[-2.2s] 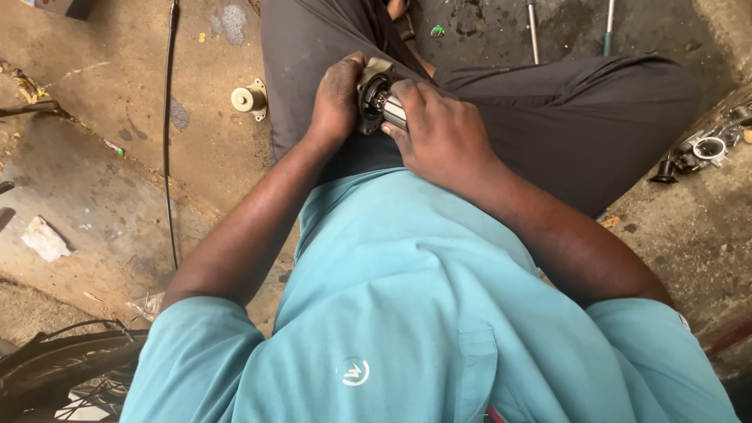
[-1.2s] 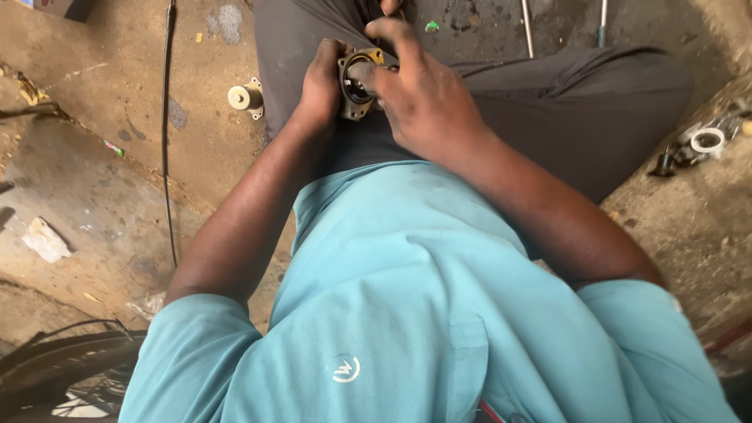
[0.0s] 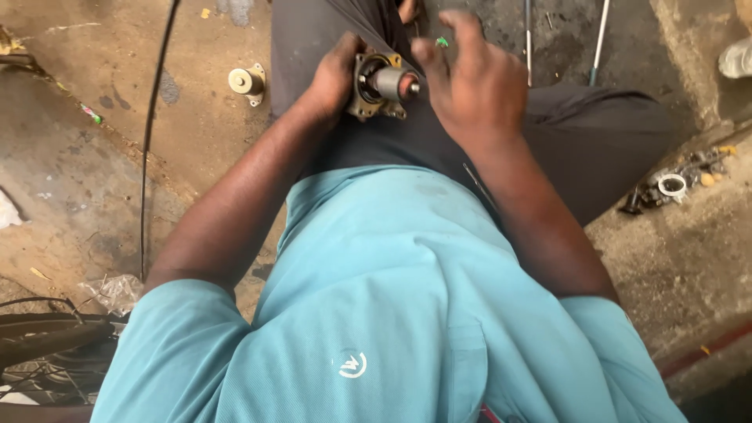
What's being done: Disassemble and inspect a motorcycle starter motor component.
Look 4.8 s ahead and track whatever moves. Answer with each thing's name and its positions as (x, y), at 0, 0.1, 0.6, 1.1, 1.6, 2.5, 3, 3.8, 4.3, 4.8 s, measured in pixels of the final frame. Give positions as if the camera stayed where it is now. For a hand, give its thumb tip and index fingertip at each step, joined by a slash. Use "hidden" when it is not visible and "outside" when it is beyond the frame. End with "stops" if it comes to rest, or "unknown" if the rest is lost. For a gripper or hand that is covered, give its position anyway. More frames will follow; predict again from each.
starter motor housing with armature: (380, 85) (378, 80) (375, 72) (373, 72) (369, 71) (369, 74) (371, 73) (370, 81) (373, 77) (377, 81)
right hand: (414, 59)/(438, 19) (398, 73)/(429, 22) (404, 78)/(422, 8) (393, 69)/outside (380, 85)/(426, 0) (389, 77)/(409, 7) (378, 84)/(402, 15) (397, 79)/(417, 11) (386, 87)/(412, 15) (397, 80)/(419, 7)

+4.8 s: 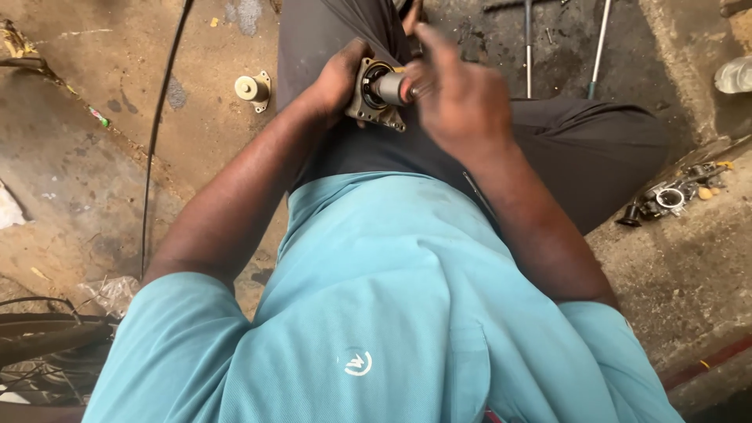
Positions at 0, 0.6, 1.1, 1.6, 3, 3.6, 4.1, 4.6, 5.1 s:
starter motor housing with armature: (382, 90) (378, 89) (380, 85) (381, 89) (372, 85) (391, 65) (369, 71) (378, 94) (358, 92)
left hand: (364, 43)/(388, 69) (363, 43)/(386, 64) (362, 40)/(384, 64) (360, 43)/(385, 72) (359, 41)/(384, 64) (351, 43)/(371, 72) (331, 54)/(341, 77) (346, 80)/(344, 79) (334, 83)/(320, 84)
right hand: (402, 91)/(425, 21) (399, 99)/(414, 34) (392, 106)/(416, 31) (380, 114)/(404, 44) (397, 80)/(405, 60) (417, 74)/(432, 59) (407, 101)/(404, 85) (401, 116)/(395, 89) (377, 111)/(374, 82)

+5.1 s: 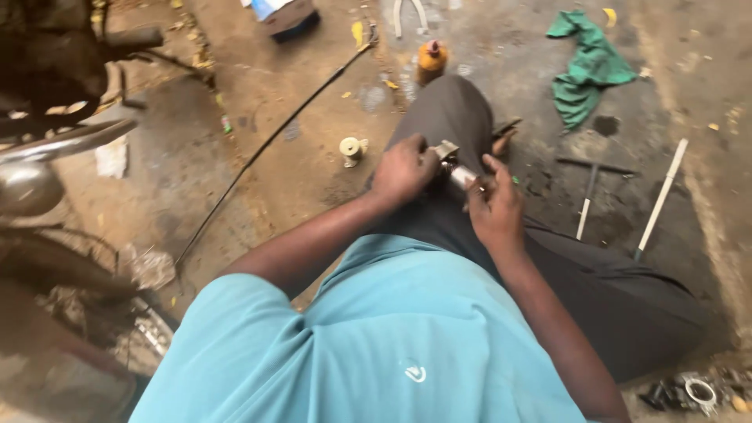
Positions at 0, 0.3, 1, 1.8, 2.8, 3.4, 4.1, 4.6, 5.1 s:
left hand: (437, 155)/(423, 152) (439, 159)/(426, 153) (434, 155)/(422, 158) (435, 155)/(422, 154) (434, 140)/(423, 144) (436, 137)/(425, 144) (437, 137)/(422, 146) (450, 156)/(429, 145) (443, 144)/(426, 143)
right hand: (464, 187)/(471, 166) (460, 191)/(477, 167) (479, 184)/(492, 167) (471, 191)/(492, 165) (459, 188)/(499, 153) (462, 186)/(502, 157) (455, 193)/(477, 169) (456, 192)/(477, 168) (476, 178)/(503, 158)

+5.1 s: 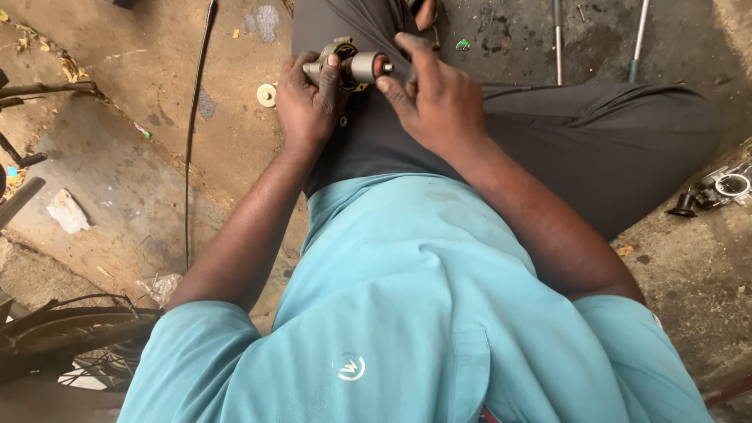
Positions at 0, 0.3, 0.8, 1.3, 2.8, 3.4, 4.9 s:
left hand: (336, 59)/(325, 65) (342, 61)/(327, 67) (359, 67)/(334, 65) (356, 66)/(333, 65) stops
right hand: (385, 81)/(405, 41) (378, 98)/(376, 55) (378, 84)/(404, 43) (410, 58)/(425, 32) (393, 69)/(412, 48) (400, 70)/(413, 44) (374, 91)/(400, 45)

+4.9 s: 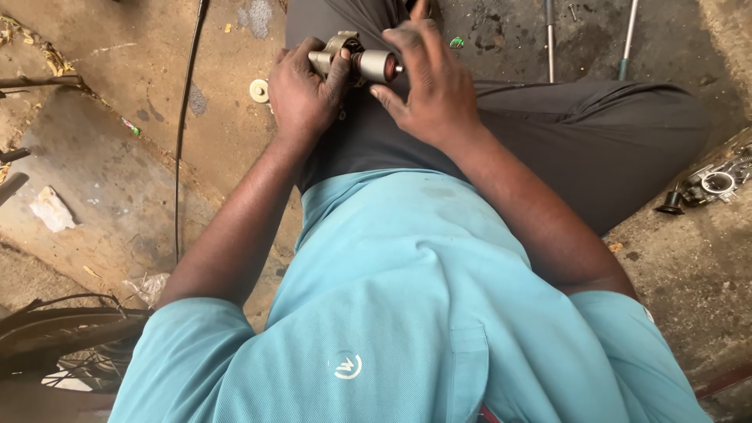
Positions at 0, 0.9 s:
right hand: (370, 83)/(397, 37) (382, 80)/(370, 63)

